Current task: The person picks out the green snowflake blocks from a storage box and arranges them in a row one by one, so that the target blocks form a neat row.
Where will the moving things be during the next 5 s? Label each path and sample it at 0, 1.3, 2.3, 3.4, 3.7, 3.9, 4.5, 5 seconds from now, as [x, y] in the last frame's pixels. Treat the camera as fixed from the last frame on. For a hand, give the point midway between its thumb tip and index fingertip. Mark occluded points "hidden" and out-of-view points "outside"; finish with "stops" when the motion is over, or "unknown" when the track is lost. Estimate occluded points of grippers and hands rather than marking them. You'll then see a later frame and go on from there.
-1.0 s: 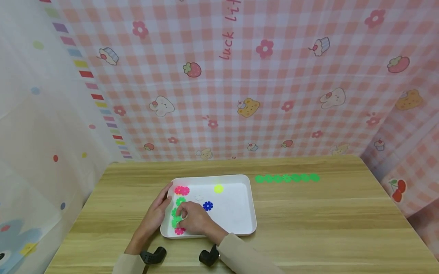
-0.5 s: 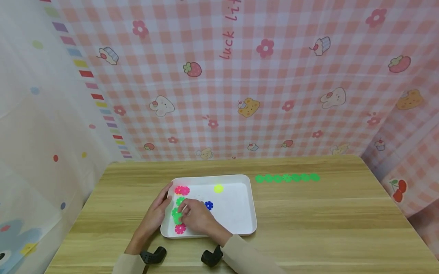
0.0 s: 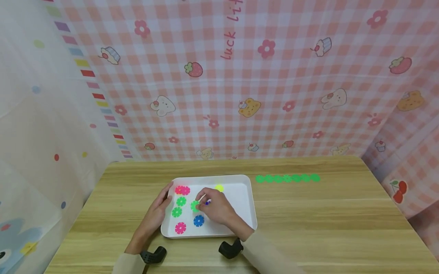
green snowflake block: [195, 206] [288, 179] [325, 175] stops
small metal tweezers: [202, 199] [297, 178] [335, 175] [334, 177] [334, 176] [334, 177] [312, 169] [274, 172]
right hand: [196, 201] [285, 176] [321, 171] [322, 175] [322, 175] [322, 175] [300, 168] [264, 171]

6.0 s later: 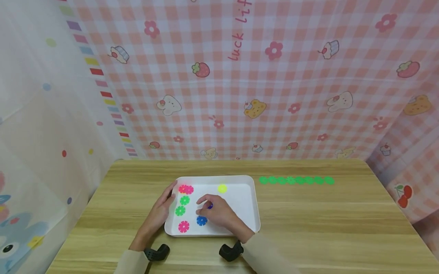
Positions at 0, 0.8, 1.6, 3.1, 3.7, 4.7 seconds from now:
green snowflake block: [180, 211] [180, 211] [181, 213] [192, 208] [210, 198] [260, 181]
small metal tweezers: [203, 204] [188, 206] [188, 207] [199, 201] [216, 192] [268, 179]
right hand: [197, 206] [182, 207] [182, 210] [194, 203] [210, 194] [259, 178]

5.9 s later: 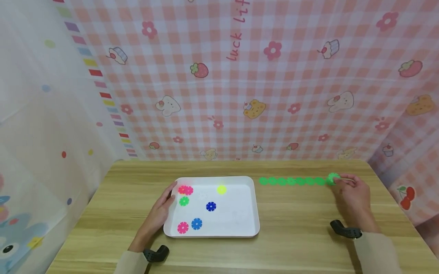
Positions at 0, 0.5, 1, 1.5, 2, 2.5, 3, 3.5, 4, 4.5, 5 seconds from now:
green snowflake block: [333, 179] [342, 177] [341, 180] stops
small metal tweezers: [344, 180] [352, 179] [352, 181] [351, 181] [349, 180] [317, 171] [269, 173] [224, 187] [202, 200] [193, 198] [191, 197]
right hand: [329, 175] [336, 175] [337, 178] [336, 179] [335, 178] [305, 167] [259, 172] [218, 187] [195, 199] [187, 199] [185, 198]

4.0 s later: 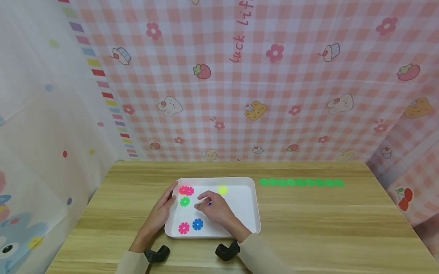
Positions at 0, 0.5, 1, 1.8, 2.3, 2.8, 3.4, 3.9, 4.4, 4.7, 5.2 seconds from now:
green snowflake block: [185, 202] [185, 202] [185, 202] [185, 206] [185, 207] [186, 206] [203, 199] [226, 193] [249, 188] [269, 184] [298, 184]
small metal tweezers: [203, 200] [193, 199] [191, 198] [191, 201] [191, 201] [192, 200] [210, 193] [233, 188] [258, 184] [280, 181] [310, 183]
right hand: [196, 200] [188, 200] [186, 198] [187, 203] [187, 203] [189, 201] [204, 194] [227, 190] [250, 184] [270, 180] [296, 181]

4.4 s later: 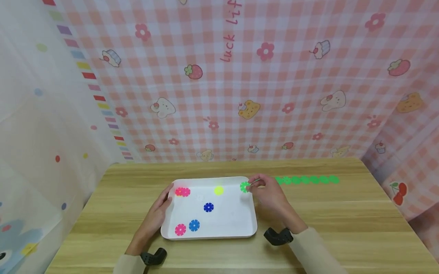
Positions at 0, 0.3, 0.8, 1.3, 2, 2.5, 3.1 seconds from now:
green snowflake block: [245, 187] [265, 183] [293, 182] [321, 179] [345, 178] stops
small metal tweezers: [254, 183] [275, 180] [305, 180] [333, 179] [357, 180] stops
right hand: [245, 184] [265, 179] [292, 179] [318, 176] [340, 177] stops

